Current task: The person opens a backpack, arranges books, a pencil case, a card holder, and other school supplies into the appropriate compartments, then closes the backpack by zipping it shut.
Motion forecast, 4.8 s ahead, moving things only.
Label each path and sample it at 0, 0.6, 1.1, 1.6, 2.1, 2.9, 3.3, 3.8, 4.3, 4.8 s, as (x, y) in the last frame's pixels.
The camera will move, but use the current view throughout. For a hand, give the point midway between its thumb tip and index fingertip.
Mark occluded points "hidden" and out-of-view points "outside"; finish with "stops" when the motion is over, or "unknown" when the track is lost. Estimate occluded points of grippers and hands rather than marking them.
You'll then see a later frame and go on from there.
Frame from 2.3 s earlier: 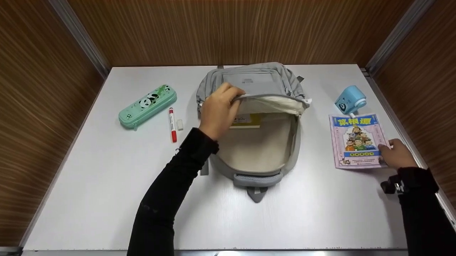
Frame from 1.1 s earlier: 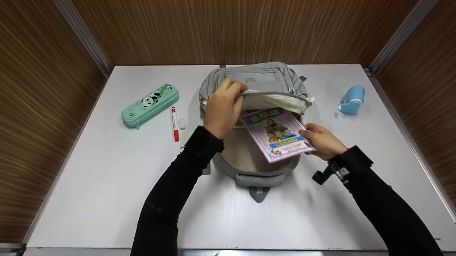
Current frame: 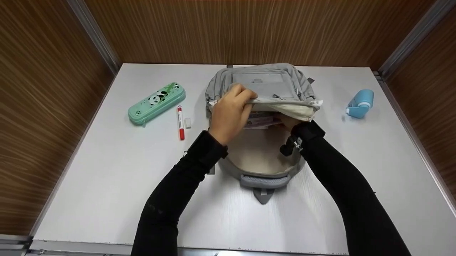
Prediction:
gray backpack: (261, 124) (262, 124) (263, 125) (260, 124) (259, 121) (259, 121) (259, 119) (259, 117) (257, 114) (257, 113)
left hand: (257, 99) (255, 98) (257, 103) (254, 122) (250, 156) (238, 145) (248, 151) (261, 158) (261, 140) (232, 110)
right hand: (275, 110) (288, 119) (321, 117) (305, 138) (301, 156) (267, 166) (279, 161) (296, 150) (298, 139) (263, 151)

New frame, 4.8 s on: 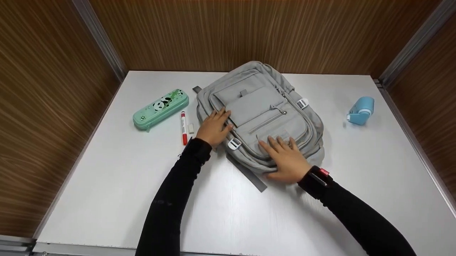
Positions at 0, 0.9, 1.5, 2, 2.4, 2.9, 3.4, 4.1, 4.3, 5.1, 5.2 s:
gray backpack: (259, 119) (259, 113) (260, 114) (261, 113) (261, 113) (261, 113) (261, 111) (258, 108) stops
left hand: (235, 116) (248, 131) (250, 132) (249, 141) (249, 141) (251, 142) (249, 139) (237, 128) (255, 134) (290, 151) (289, 152)
right hand: (265, 156) (297, 143) (282, 149) (258, 164) (258, 161) (264, 156) (284, 158) (313, 155) (309, 155) (309, 151) (310, 150)

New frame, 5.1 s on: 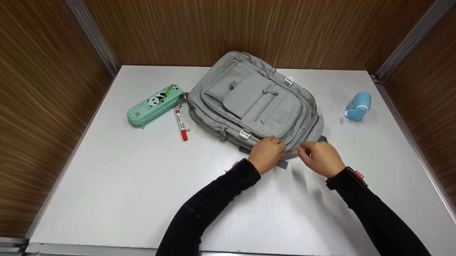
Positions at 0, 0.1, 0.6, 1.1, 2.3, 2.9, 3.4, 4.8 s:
gray backpack: (254, 106) (254, 106) (254, 109) (253, 111) (247, 112) (246, 113) (247, 117) (244, 122)
left hand: (286, 150) (286, 151) (276, 158) (253, 153) (282, 145) (288, 151) (279, 160) (239, 172)
right hand: (305, 151) (306, 150) (317, 142) (320, 143) (301, 152) (305, 150) (303, 148) (308, 142)

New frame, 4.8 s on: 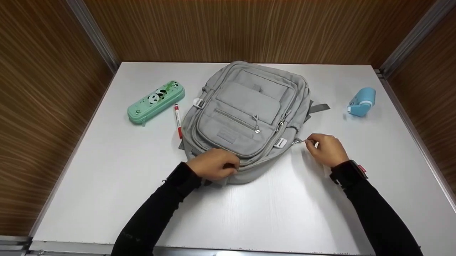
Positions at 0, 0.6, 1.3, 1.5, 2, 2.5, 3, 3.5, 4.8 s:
gray backpack: (244, 120) (246, 120) (246, 120) (245, 120) (245, 120) (246, 120) (249, 119) (253, 118) (259, 115)
left hand: (239, 171) (239, 171) (234, 166) (231, 165) (230, 164) (230, 168) (238, 167) (251, 165) (245, 158)
right hand: (310, 141) (309, 139) (301, 116) (297, 109) (291, 113) (295, 114) (290, 126) (286, 143) (305, 152)

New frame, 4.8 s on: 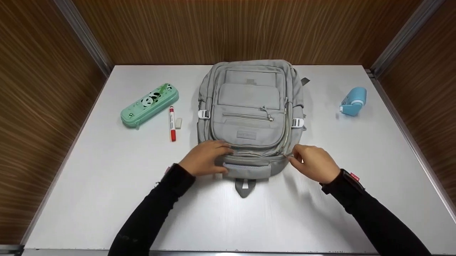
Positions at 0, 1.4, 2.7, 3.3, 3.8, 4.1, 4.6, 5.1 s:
left hand: (236, 161) (265, 162) (248, 146) (258, 144) (247, 141) (227, 131) (230, 135) (237, 141)
right hand: (296, 157) (278, 156) (273, 164) (270, 155) (294, 149) (299, 152) (283, 151) (268, 147)

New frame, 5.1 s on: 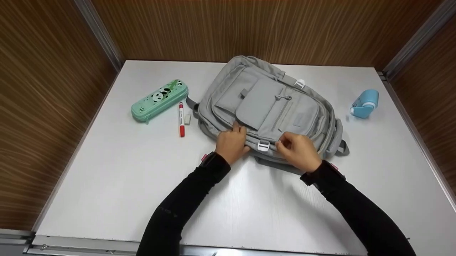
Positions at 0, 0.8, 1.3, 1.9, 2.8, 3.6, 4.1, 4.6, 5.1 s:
left hand: (248, 138) (251, 141) (235, 137) (250, 149) (268, 149) (258, 140) (246, 135) (281, 158) (266, 150)
right hand: (282, 144) (257, 136) (266, 140) (257, 142) (304, 128) (303, 136) (294, 141) (313, 122) (311, 128)

